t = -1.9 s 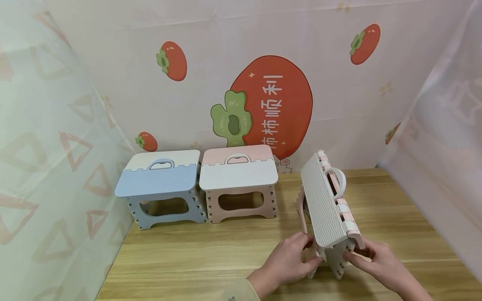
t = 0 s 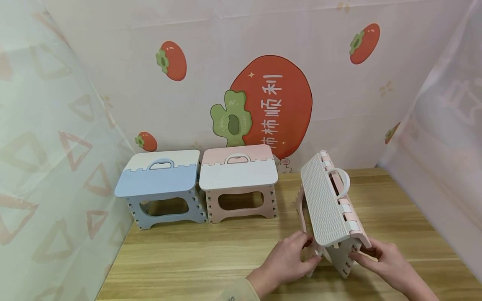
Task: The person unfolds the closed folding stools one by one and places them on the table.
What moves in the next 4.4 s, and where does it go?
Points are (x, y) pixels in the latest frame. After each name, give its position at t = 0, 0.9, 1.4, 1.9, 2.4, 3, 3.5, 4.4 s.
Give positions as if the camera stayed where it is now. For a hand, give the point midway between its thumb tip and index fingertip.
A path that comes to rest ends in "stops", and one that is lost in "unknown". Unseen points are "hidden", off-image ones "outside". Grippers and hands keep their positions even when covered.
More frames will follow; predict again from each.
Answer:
right hand: (350, 250) (353, 250) (354, 249) (355, 249) (356, 248) (357, 247) stops

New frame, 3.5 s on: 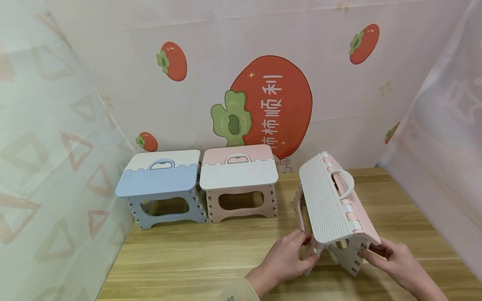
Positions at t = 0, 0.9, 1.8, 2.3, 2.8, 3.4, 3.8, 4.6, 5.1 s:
right hand: (359, 247) (361, 247) (364, 247) (365, 248) (366, 248) stops

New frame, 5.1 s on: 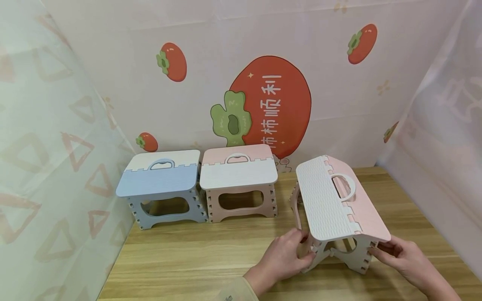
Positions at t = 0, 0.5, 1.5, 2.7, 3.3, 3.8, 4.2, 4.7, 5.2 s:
left hand: (309, 248) (300, 237) (319, 212) (323, 214) unknown
right hand: (367, 246) (381, 239) (362, 206) (354, 211) (355, 213) (353, 215) (352, 214) (352, 214) (342, 231)

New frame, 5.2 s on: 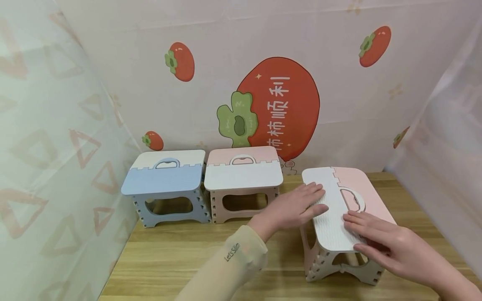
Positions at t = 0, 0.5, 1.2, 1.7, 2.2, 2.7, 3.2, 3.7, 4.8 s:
pink and white folding stool: (349, 222) (350, 222) (352, 221) (355, 219) (356, 216) (353, 213) (351, 211) (349, 204) (339, 191)
left hand: (324, 199) (325, 195) (324, 200) (326, 207) (327, 209) (328, 210) (327, 209) (324, 208) (323, 209)
right hand: (350, 239) (331, 251) (334, 248) (352, 251) (368, 248) (364, 245) (361, 237) (366, 226) (364, 200)

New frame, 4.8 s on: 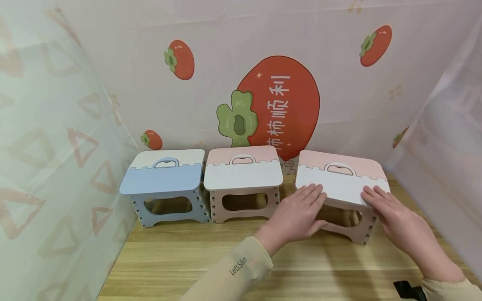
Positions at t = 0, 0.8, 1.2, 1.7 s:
pink and white folding stool: (340, 191) (330, 184) (326, 181) (322, 180)
right hand: (364, 200) (357, 192) (352, 188) (348, 186)

